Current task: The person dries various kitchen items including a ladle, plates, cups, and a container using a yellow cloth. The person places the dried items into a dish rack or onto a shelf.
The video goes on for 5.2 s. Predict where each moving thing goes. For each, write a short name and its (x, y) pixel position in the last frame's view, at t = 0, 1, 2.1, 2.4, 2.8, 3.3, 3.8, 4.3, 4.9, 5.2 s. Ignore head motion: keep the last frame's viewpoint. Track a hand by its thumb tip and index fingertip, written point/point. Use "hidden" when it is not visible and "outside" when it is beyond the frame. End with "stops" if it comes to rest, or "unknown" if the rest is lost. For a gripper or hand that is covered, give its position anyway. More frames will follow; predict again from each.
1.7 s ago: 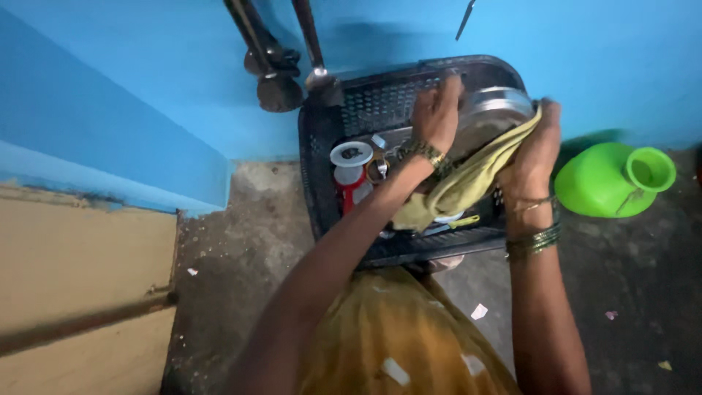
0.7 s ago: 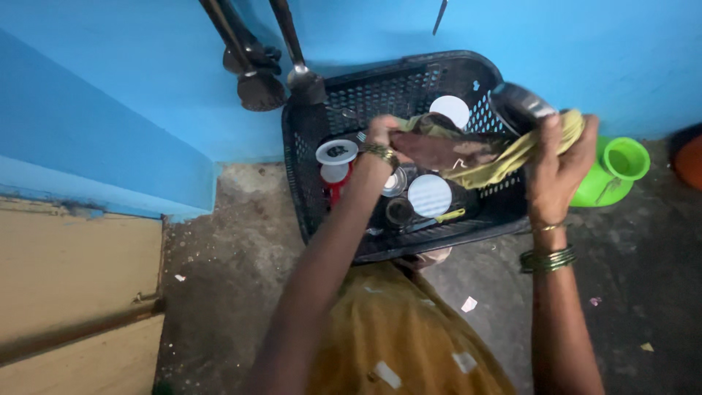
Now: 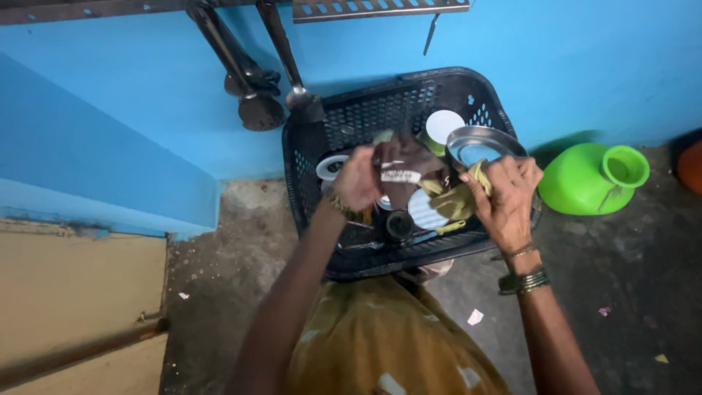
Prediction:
round steel container lid: (485, 149) (429, 143) (454, 162) (452, 160) (461, 163) (437, 185) (434, 163) (442, 188) (431, 185) (435, 201)
yellow and brown cloth: (428, 181) (445, 182) (448, 152) (437, 172) (439, 169) (430, 146) (420, 157) (444, 151) (452, 163) (449, 167)
left hand: (374, 140)/(402, 143) (392, 136)/(398, 139) (443, 164)/(442, 140) (431, 164)/(429, 144) (391, 145)/(409, 159) (442, 154)/(426, 138) (438, 156)/(417, 125) (444, 160)/(438, 132) (431, 149)/(426, 138) (457, 147)/(442, 147)
right hand: (464, 179)/(480, 179) (522, 166)/(505, 156) (460, 146)/(464, 135) (460, 162)/(465, 156) (487, 149)/(479, 134) (440, 154)/(439, 137) (450, 157)/(458, 152) (454, 152)/(462, 139) (455, 176)/(459, 173) (455, 168)/(455, 158)

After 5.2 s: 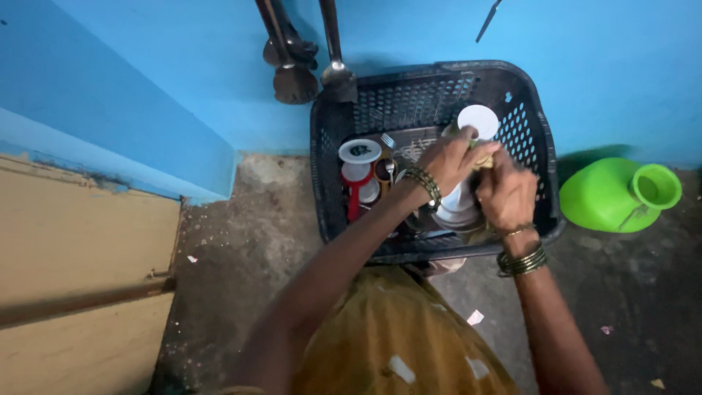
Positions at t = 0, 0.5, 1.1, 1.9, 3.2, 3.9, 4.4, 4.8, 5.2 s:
round steel container lid: (461, 197) (472, 169) (480, 163) (474, 156) (456, 133) (480, 127) (472, 149) (494, 136) (479, 147)
yellow and brown cloth: (480, 165) (500, 185) (495, 177) (501, 165) (459, 164) (461, 171) (441, 212) (459, 184) (450, 207)
left hand: (492, 145)/(474, 143) (463, 108)/(449, 125) (448, 129)/(471, 138) (450, 123)/(477, 129) (453, 111)/(468, 96) (475, 110)/(497, 105) (472, 125)/(488, 107) (486, 115)/(510, 104) (481, 129)/(495, 109)
right hand: (487, 166)/(489, 155) (526, 158)/(510, 157) (509, 154)/(502, 149) (507, 135)/(503, 132) (455, 175)/(461, 171) (474, 163)/(468, 147) (459, 187)/(463, 183) (477, 170)/(472, 155) (467, 182)/(470, 166)

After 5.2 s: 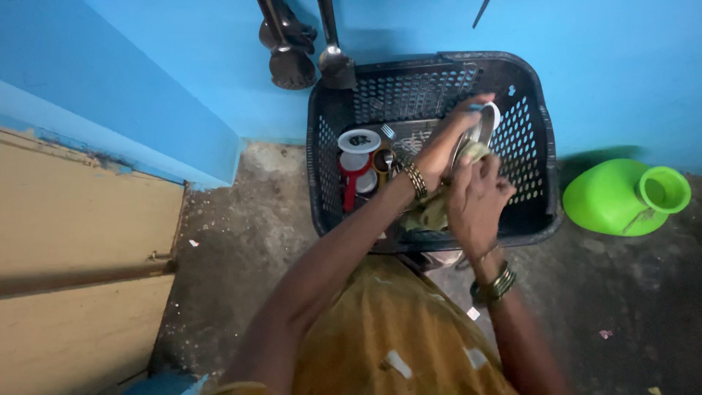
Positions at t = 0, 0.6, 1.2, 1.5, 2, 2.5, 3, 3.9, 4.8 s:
round steel container lid: (474, 137) (478, 133) (515, 129) (495, 157) (500, 116) (504, 123) (465, 120) (476, 120) (509, 110)
yellow and brown cloth: (441, 197) (461, 198) (532, 193) (511, 179) (478, 145) (486, 185) (491, 178) (453, 175) (448, 203)
left hand: (475, 118)/(492, 99) (479, 100)/(488, 118) (537, 126)/(490, 156) (505, 108)/(484, 151) (471, 90)/(481, 123) (505, 91)/(484, 136) (448, 117)/(451, 111) (460, 87)/(483, 110) (501, 98)/(520, 76)
right hand: (460, 172)/(464, 156) (507, 141)/(496, 153) (533, 97)/(548, 128) (551, 92)/(523, 113) (475, 153)/(473, 131) (542, 97)/(520, 96) (526, 142)/(517, 140) (454, 150)/(445, 147) (481, 146)/(486, 152)

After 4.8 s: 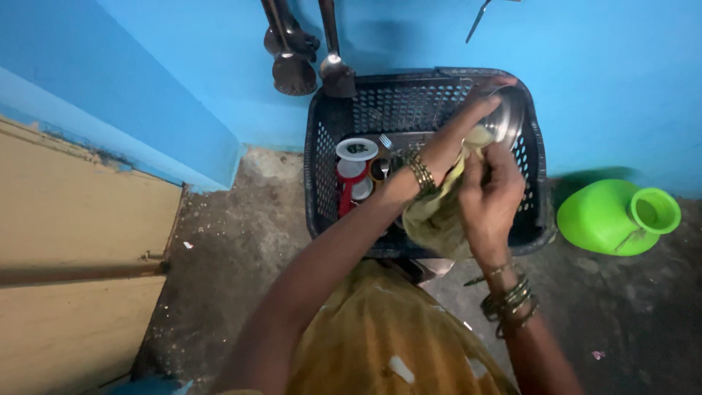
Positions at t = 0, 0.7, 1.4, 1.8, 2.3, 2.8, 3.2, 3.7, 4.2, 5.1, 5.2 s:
round steel container lid: (499, 121) (644, 75) hidden hidden hidden hidden hidden hidden hidden hidden hidden
yellow and brown cloth: (439, 208) (520, 170) outside outside hidden hidden hidden hidden hidden hidden hidden
left hand: (492, 109)/(510, 90) (652, 60)/(687, 28) unknown
right hand: (472, 154)/(476, 160) (577, 133)/(586, 140) unknown

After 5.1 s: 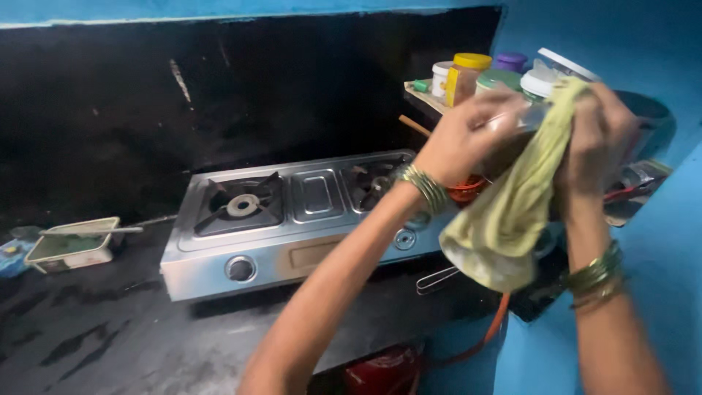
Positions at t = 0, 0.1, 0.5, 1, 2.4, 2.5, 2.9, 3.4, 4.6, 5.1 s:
round steel container lid: (511, 137) (504, 141) (488, 146) (472, 150) (458, 167) (452, 166) (441, 174) (448, 203) (472, 226) (456, 204)
yellow and brown cloth: (516, 203) (523, 210) (446, 156) (485, 203) (429, 200) (427, 205) (427, 222) (451, 257) (437, 288) (437, 288)
left hand: (515, 118)/(512, 128) (518, 125)/(501, 152) (463, 94)/(480, 125) (467, 106)/(460, 140) (446, 145)/(462, 143) (440, 153)/(456, 152) (445, 173)/(454, 155) (451, 196)/(452, 173) (470, 201)/(466, 194) (441, 178)/(439, 174)
right hand: (585, 102)/(562, 109) (552, 80)/(534, 89) (468, 116)/(472, 102) (532, 114)/(510, 111) (441, 176)/(441, 169) (436, 181)/(435, 178) (449, 189)/(449, 185) (476, 232)/(470, 226) (476, 228)/(467, 228) (485, 211)/(482, 206)

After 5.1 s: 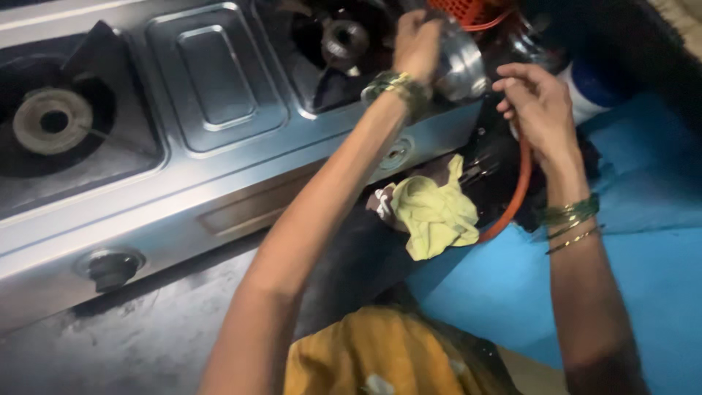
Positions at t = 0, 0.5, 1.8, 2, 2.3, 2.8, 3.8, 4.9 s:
round steel container lid: (456, 63) hidden (486, 54) (487, 51) (488, 58) (455, 72) (284, 85) (407, 85)
small steel plate with bay leaf: hidden hidden hidden hidden (517, 15) (492, 15) (346, 32) (347, 11)
right hand: (507, 83)/(500, 72) (518, 83)/(517, 73) (530, 40)/(532, 22) (534, 47)/(531, 27) (534, 60)/(529, 32) (503, 73)/(498, 38) (389, 62)/(374, 43) (436, 127)/(429, 88)

